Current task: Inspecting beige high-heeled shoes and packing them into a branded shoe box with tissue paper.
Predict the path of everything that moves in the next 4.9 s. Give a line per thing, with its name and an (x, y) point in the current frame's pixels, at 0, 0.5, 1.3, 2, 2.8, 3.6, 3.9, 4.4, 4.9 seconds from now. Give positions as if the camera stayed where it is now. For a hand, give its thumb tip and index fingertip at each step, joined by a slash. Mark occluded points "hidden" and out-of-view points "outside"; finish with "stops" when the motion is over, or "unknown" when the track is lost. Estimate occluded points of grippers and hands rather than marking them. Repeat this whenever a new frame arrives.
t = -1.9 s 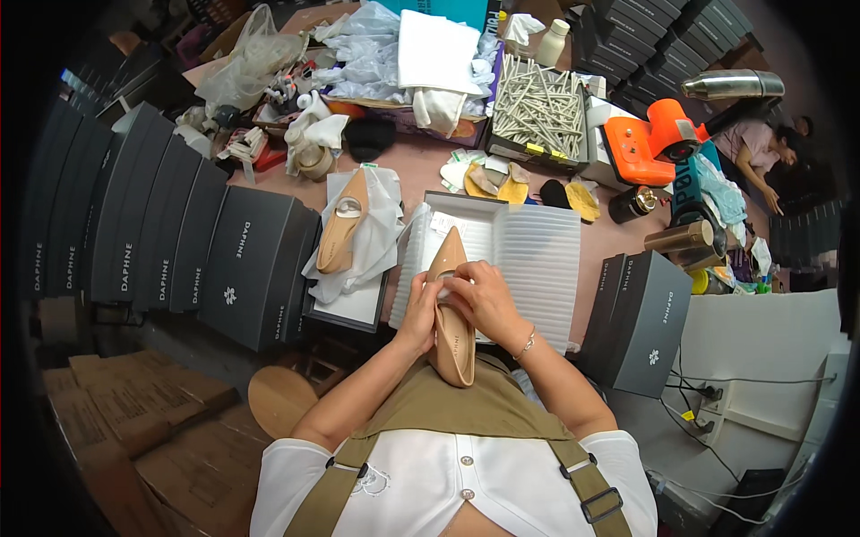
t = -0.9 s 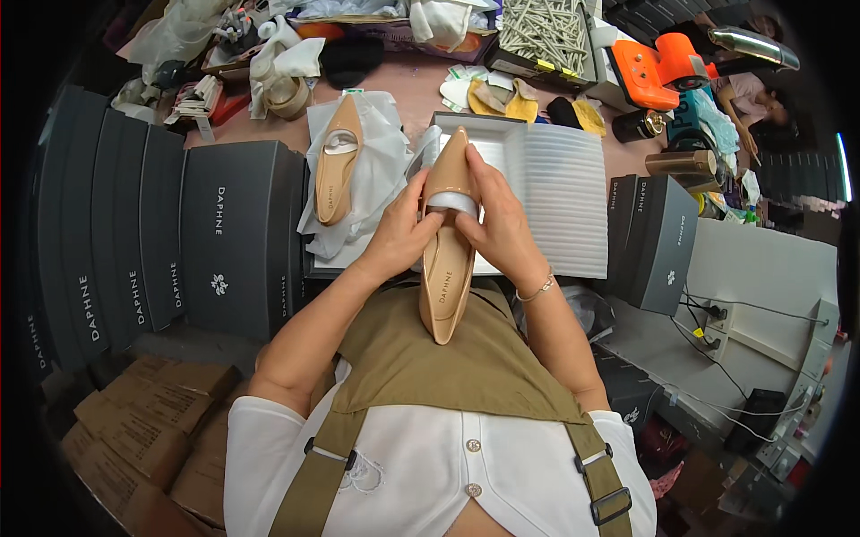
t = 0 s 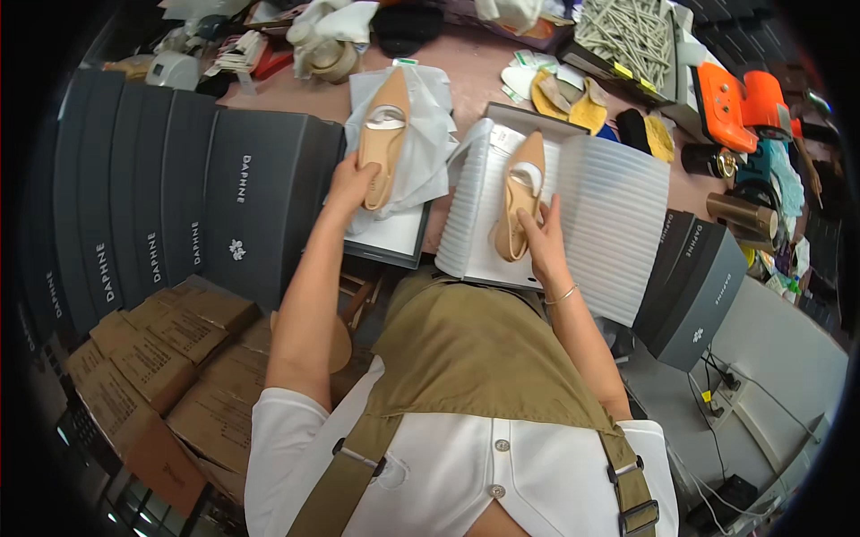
beige high-heeled shoe: (521, 196) (517, 176) (531, 203) (563, 218) (582, 249) (625, 250) stops
beige high-heeled shoe: (383, 138) (422, 159) (465, 194) (463, 189) (532, 227) (515, 258) (528, 280) (501, 278) (547, 312)
white translucent shoe bag: (413, 154) (413, 154) (413, 154) (413, 154) (413, 154) (413, 154) (413, 150) (436, 215) (507, 284)
left hand: (374, 163)/(371, 155) (373, 221)/(387, 170) (428, 231)/(433, 197) (446, 230)/(467, 195) (525, 202)/(542, 209) (460, 151)/(467, 114) (426, 77)/(415, 72) (413, 249)/(455, 216) (492, 337)/(532, 318)
right hand: (522, 209)/(552, 197) (521, 223)/(541, 170) (543, 248)/(561, 200) (582, 270)/(558, 231) (607, 244)/(590, 224) (564, 319)/(543, 273) (540, 359)/(534, 310) (559, 331)/(512, 279) (605, 341)/(576, 326)

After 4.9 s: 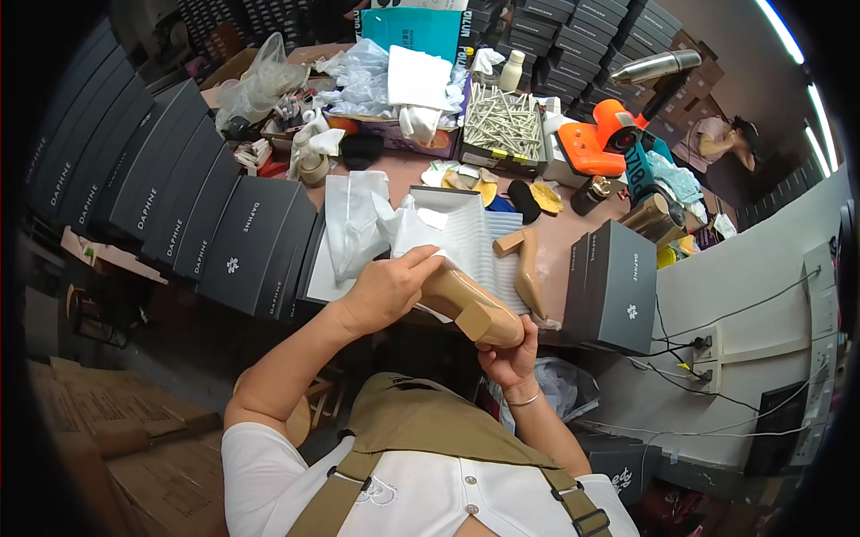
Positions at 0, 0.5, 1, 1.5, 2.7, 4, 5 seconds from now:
beige high-heeled shoe: (525, 271) (525, 271) (525, 271) (525, 271) (525, 271) (527, 258) (476, 234)
beige high-heeled shoe: (470, 306) (497, 273) (467, 259) (467, 211) (487, 236) hidden hidden
white translucent shoe bag: (419, 248) (492, 251) (470, 266) (456, 208) (488, 235) (422, 285) hidden
white ribbed foam sheet: (500, 258) (500, 258) (500, 258) hidden (435, 249) (495, 231) (495, 231)
left hand: (414, 285)/(437, 258) (462, 323)/(493, 313) (370, 201)/(365, 185) (425, 248)/(441, 255) (414, 288)/(409, 285) (435, 282)/(433, 254) (351, 187)/(342, 180)
right hand: (528, 315)/(495, 306) (537, 288)/(514, 257) (499, 280)/(481, 256) (493, 247)/(475, 230) (484, 232)/(483, 229) (504, 286)/(519, 284) (479, 280)/(487, 260)

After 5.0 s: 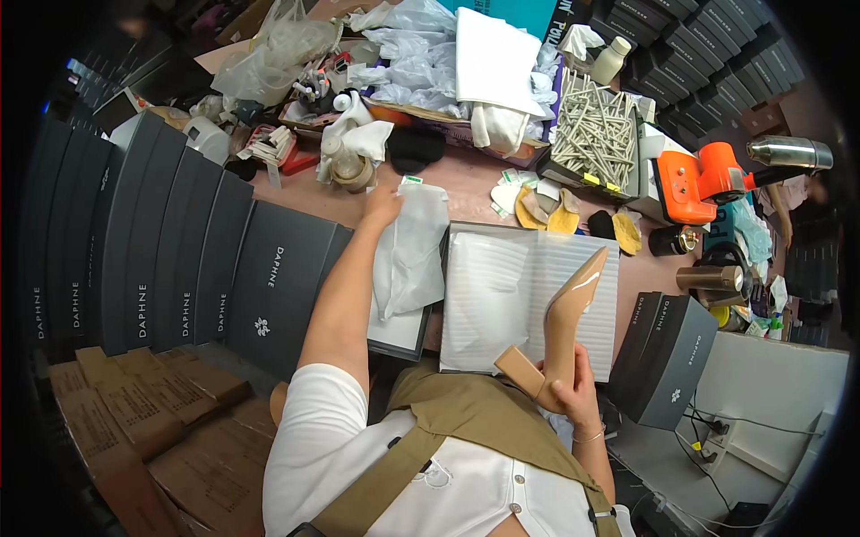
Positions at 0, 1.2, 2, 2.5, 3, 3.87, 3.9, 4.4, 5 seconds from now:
beige high-heeled shoe: (560, 333) (568, 460) (560, 427) (510, 368) (502, 315) (502, 262) (497, 261) hidden hidden
white translucent shoe bag: (410, 250) (543, 353) (566, 389) (515, 341) (477, 293) (495, 264) (492, 264) hidden hidden
gray DAPHNE box lid: (400, 295) (400, 295) (400, 295) (400, 295) (400, 295) (400, 295) (400, 295) (394, 282) (515, 299)
white ribbed foam sheet: (558, 295) (558, 295) (558, 295) (558, 295) (558, 295) (558, 295) (558, 295) (489, 295) (463, 272)
left hand: (401, 193)/(390, 181) (483, 358)/(504, 325) (501, 449)/(546, 443) (491, 453)/(529, 451) (454, 347)/(475, 336) (499, 287)/(484, 267) (501, 290)/(484, 269) (422, 335)/(419, 322) (466, 331)/(450, 300)
right hand: (551, 383)/(560, 338) (564, 461)/(561, 433) (568, 431)/(567, 404) (536, 388)/(524, 355) (457, 365)/(460, 333) (498, 339)/(504, 310) (499, 347)/(503, 319) (463, 322)/(468, 282) (551, 285)/(541, 291)

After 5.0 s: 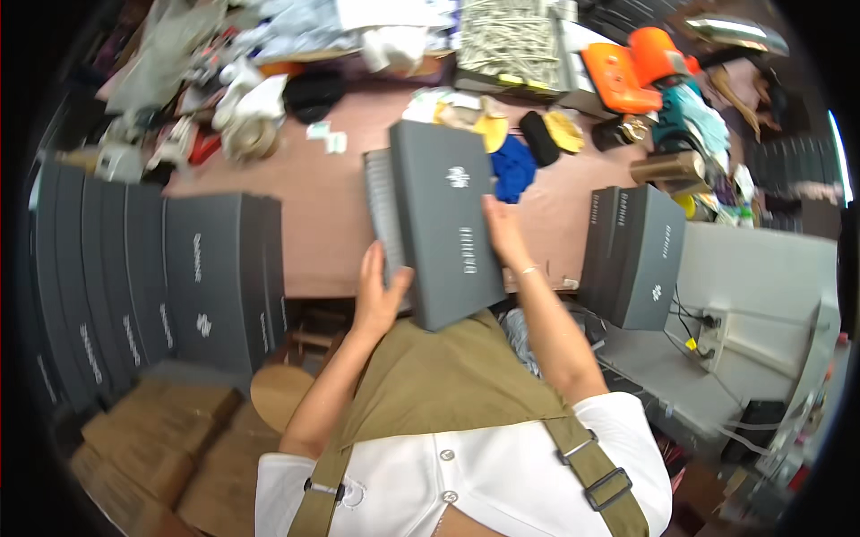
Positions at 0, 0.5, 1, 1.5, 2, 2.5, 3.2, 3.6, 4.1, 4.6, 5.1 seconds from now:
gray shoe box base: (403, 231) (404, 243) (650, 265) (662, 263) stops
gray DAPHNE box lid: (450, 222) (405, 234) (666, 261) (684, 266) stops
gray shoe box base: (255, 282) (255, 282) (255, 282) (237, 283) (276, 280) (456, 229) (436, 225) stops
gray DAPHNE box lid: (207, 282) (207, 282) (207, 282) (203, 277) (272, 271) (446, 215) (325, 228) stops
white ribbed foam sheet: hidden hidden hidden hidden hidden hidden (446, 208) (518, 199) (485, 232) (374, 231) (337, 224)
beige high-heeled shoe: hidden hidden hidden hidden hidden hidden hidden (454, 192) (530, 209) (546, 219) (546, 219)
white translucent shoe bag: hidden hidden hidden hidden hidden hidden hidden (450, 189) (528, 209) (546, 219) (546, 219)
left hand: (404, 269)/(381, 242) (370, 269)/(370, 257) (576, 334)/(598, 284) (199, 309)/(179, 301) (260, 310)/(246, 295) (388, 239)/(385, 230) (414, 254)/(410, 243) (439, 308)/(420, 294) (443, 294)/(454, 262) (333, 308)/(343, 308) (376, 230)/(359, 210)
right hand: (486, 197)/(479, 207) (430, 228)/(450, 208) (697, 273)/(693, 262) (293, 329)/(294, 275) (321, 289)/(326, 255) (501, 210)/(487, 217) (465, 247)/(468, 230) (470, 251)/(469, 218) (542, 198)/(545, 155) (433, 288)/(422, 243) (463, 237)/(480, 200)

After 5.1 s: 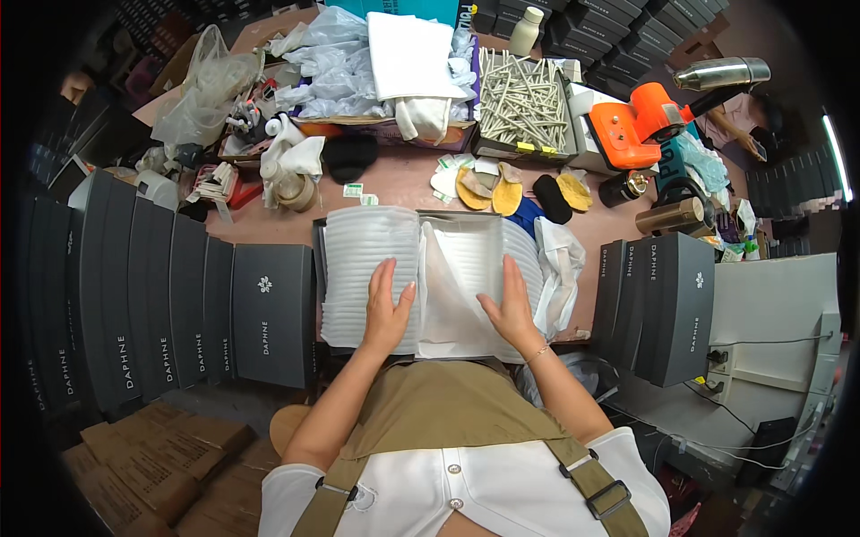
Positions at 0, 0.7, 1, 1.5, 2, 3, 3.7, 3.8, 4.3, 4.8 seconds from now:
gray shoe box base: (461, 285) (459, 275) (460, 267) stops
white ribbed foam sheet: (374, 275) (471, 255) (525, 273) stops
beige high-heeled shoe: (450, 302) (450, 302) (456, 272) (476, 275) (437, 310) (432, 283) (470, 267) stops
beige high-heeled shoe: (558, 275) (558, 275) (558, 275) (558, 275) (558, 275) (558, 275) (555, 275) (572, 272) (396, 210) (450, 329)
white translucent shoe bag: (450, 298) (450, 298) (464, 272) (431, 278) (387, 293) (357, 247) stops
white translucent shoe bag: (558, 275) (558, 275) (558, 275) (558, 275) (558, 275) (558, 275) (554, 275) (572, 272) (395, 210) (440, 337)
left hand: (408, 283)/(393, 265) (425, 267)/(403, 245) (419, 273)/(388, 240) (353, 249)/(376, 238) (299, 240)/(338, 235) (389, 249)/(433, 252) (432, 257)/(421, 240) (446, 270)/(436, 244) (378, 248)/(395, 237) (390, 353)/(394, 325)
right hand: (484, 294)/(500, 261) (487, 288)/(508, 255) (444, 295)/(457, 264) (389, 326)/(379, 301) (469, 296)/(459, 278) (464, 329)/(458, 304) (560, 289)/(566, 276) (579, 289)/(580, 276) (477, 333)/(474, 318) (495, 328)/(481, 286)

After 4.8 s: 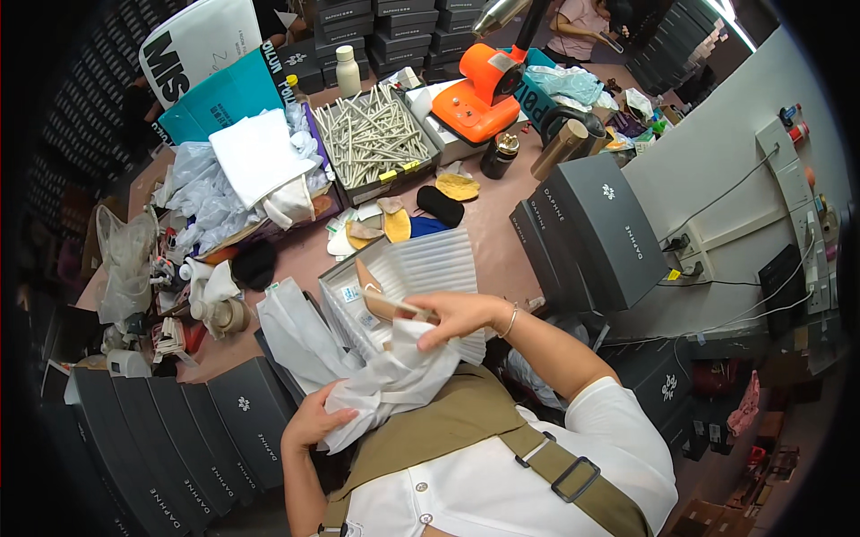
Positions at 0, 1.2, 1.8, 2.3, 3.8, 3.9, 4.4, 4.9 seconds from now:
beige high-heeled shoe: (392, 369) (401, 346) (383, 372) (475, 365) (390, 375) (383, 377) (369, 375) (354, 367)
white translucent shoe bag: (390, 380) (315, 353) (313, 345) stops
thin white shoe support stick: (400, 306) (434, 332) (403, 376) (479, 369) hidden hidden hidden hidden
white tissue toe stuffing: hidden (376, 333) hidden hidden (370, 354) (370, 360) (366, 288) (366, 288)
left hand: (358, 413)/(354, 388) (348, 405)/(336, 392) (360, 364)/(366, 347) (457, 361)/(441, 342) (347, 365)/(365, 346) (341, 372)/(359, 353) (329, 362)/(353, 345) (312, 361)/(335, 345)
right hand: (420, 351)/(398, 320) (454, 364)/(432, 341) (418, 408)/(418, 376) (488, 398)/(487, 380) (381, 363)/(380, 357) (397, 363)/(395, 355) (358, 359)/(358, 354) (368, 360)/(365, 354)

